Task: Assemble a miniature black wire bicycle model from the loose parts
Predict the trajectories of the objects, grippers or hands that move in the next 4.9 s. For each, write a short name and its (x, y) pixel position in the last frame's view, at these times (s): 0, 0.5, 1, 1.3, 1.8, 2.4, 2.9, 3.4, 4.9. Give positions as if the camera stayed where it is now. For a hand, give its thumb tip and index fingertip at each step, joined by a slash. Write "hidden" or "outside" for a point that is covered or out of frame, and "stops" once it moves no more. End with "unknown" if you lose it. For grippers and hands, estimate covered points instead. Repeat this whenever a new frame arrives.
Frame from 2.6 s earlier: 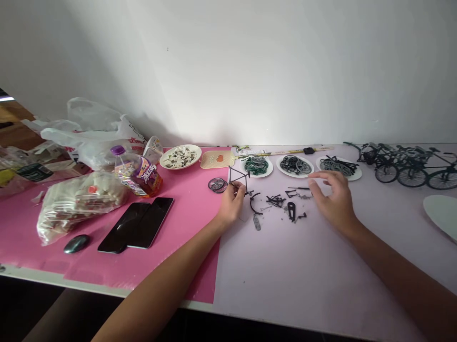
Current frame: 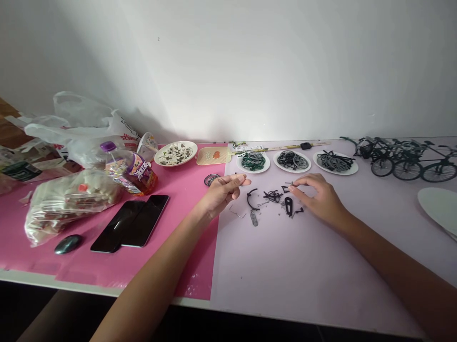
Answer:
thin silver wire stand: (239, 213) (239, 213) (239, 213) (241, 213) (240, 211) (240, 200) (255, 192) (259, 200) (271, 206)
small silver metal bracket: (291, 185) (291, 185) (290, 185) (290, 186) (289, 186) (290, 185) (286, 187) (272, 203) (274, 206)
left hand: (246, 177)/(246, 182) (251, 193)/(245, 201) (237, 215)/(236, 213) (231, 214)/(235, 213) (231, 214)/(236, 213) (229, 213)/(233, 206) (259, 198)/(244, 191) (274, 209)/(254, 197) (275, 216)/(275, 204)
right hand: (291, 189)/(294, 190) (291, 189)/(293, 191) (290, 189)/(292, 190) (290, 190)/(292, 191) (289, 190)/(292, 191) (289, 190)/(290, 192) (285, 191)/(283, 193) (274, 202)/(273, 212) (275, 200)/(275, 203)

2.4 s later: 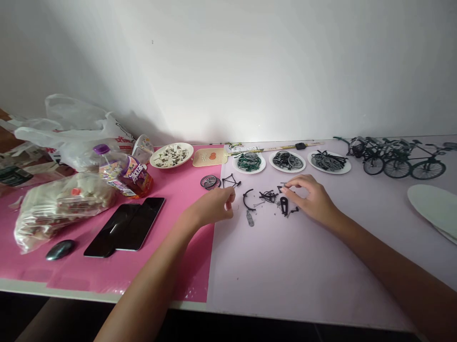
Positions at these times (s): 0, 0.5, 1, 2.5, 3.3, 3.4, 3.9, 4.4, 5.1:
thin silver wire stand: (235, 201) (249, 192) (254, 200) (266, 207) stops
small silver metal bracket: (284, 185) (280, 187) (267, 204) (269, 206) (265, 205) stops
left hand: (225, 214)/(228, 208) (254, 199)/(239, 192) (269, 209)/(249, 198) (270, 216)/(270, 204) (270, 206)/(266, 204) (270, 207)/(265, 204) (270, 204)/(265, 206) (270, 205)/(265, 207) (270, 211)/(263, 206)
right hand: (284, 190)/(285, 192) (280, 191)/(278, 193) (269, 202)/(269, 212) (269, 200)/(270, 203) (261, 216)/(258, 197) stops

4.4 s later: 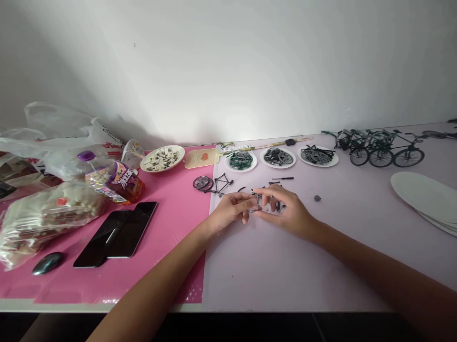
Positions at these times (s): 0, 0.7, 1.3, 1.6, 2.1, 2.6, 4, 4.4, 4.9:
thin silver wire stand: (257, 201) (256, 202) (256, 203) (247, 191) (242, 188) (242, 188) (243, 189) (236, 183) (219, 174)
small silver metal bracket: (259, 200) (257, 200) (258, 204) (250, 193) hidden hidden (245, 193) hidden hidden
left hand: (260, 202)/(257, 204) (261, 207)/(255, 203) (260, 206)/(255, 200) (254, 194)/(246, 192) (250, 191)/(243, 192) (250, 193)/(243, 193) (252, 194)/(243, 194) (244, 187)/(239, 188) (228, 175)/(222, 179)
right hand: (256, 212)/(252, 194) (255, 214)/(251, 194) (255, 216)/(254, 185) (262, 202)/(258, 201) (262, 202)/(257, 204) (277, 194)/(266, 201) (282, 203)/(287, 203) (283, 206)/(298, 202) (267, 202)/(261, 194)

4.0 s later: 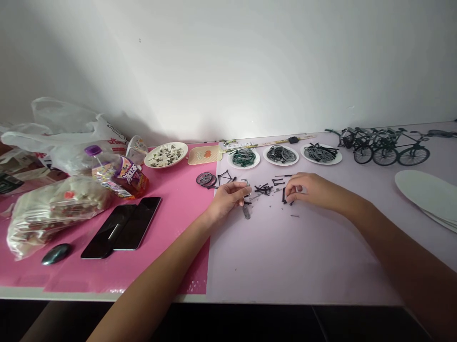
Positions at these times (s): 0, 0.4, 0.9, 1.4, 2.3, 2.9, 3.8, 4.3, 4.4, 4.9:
thin silver wire stand: (246, 185) (239, 179) (222, 170) (223, 171) hidden hidden (247, 195) (247, 191) (248, 192) (245, 187)
left hand: (255, 190)/(246, 190) (248, 183)/(242, 184) (231, 171)/(225, 175) (232, 174)/(225, 176) (227, 178)/(220, 178) (233, 183)/(227, 183) (250, 197)/(246, 195) (254, 197)/(247, 197) (257, 199)/(249, 199) (256, 193)/(245, 192)
right hand: (284, 199)/(290, 200) (286, 203)/(300, 199) (270, 199)/(264, 190) (273, 192)/(269, 187) (289, 177)/(284, 172) (283, 180)/(279, 182) (258, 217)/(246, 214) (264, 203)/(258, 207) (265, 201)/(257, 203) (258, 203)/(255, 209)

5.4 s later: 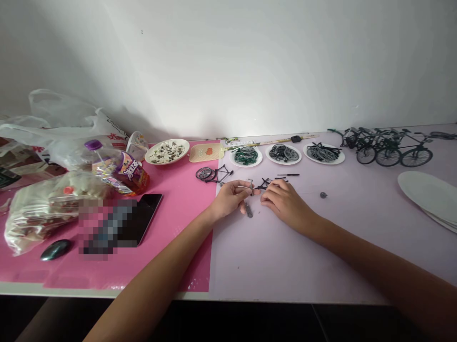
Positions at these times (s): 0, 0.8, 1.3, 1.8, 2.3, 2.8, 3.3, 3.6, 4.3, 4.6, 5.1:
thin silver wire stand: (249, 185) (250, 187) (252, 188) (261, 196) (263, 195) (264, 197) stops
small silver metal bracket: (252, 187) (253, 189) (254, 189) (260, 192) (266, 195) (267, 197) (267, 198) (267, 198) (267, 199) hidden hidden
left hand: (257, 190)/(250, 189) (259, 193)/(254, 192) (260, 190)/(253, 190) (272, 201)/(258, 198) (276, 203)/(262, 200) (279, 209)/(264, 202) (278, 211)/(263, 202) (277, 210)/(263, 203) (278, 208)/(266, 205) (276, 208)/(267, 205) (272, 208)/(266, 206)
right hand: (263, 201)/(266, 207) (263, 201)/(261, 202) (269, 192)/(270, 198) (273, 192)/(274, 197) (273, 195)/(273, 200) (272, 196)/(273, 201) (271, 197)/(274, 203) (270, 198)/(275, 201) (268, 199)/(273, 201) (266, 202)/(272, 199) (265, 204)/(272, 201)

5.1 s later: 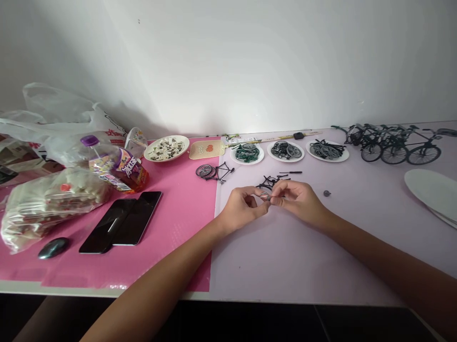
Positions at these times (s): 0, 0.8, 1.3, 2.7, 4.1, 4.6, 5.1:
thin silver wire stand: (266, 198) (260, 198) (256, 191) (249, 184) stops
small silver metal bracket: hidden (262, 200) (258, 193) (251, 186) stops
small black screwdriver: (291, 172) (291, 172) (292, 169) (268, 187) stops
left hand: (274, 206)/(267, 204) (266, 199)/(260, 199) (261, 192)/(254, 193) (251, 186)/(250, 189) (254, 185)/(250, 188) stops
right hand: (267, 202)/(274, 199) (298, 171)/(296, 172) (292, 171)/(292, 170) (274, 188)/(278, 191) (275, 188)/(278, 194) stops

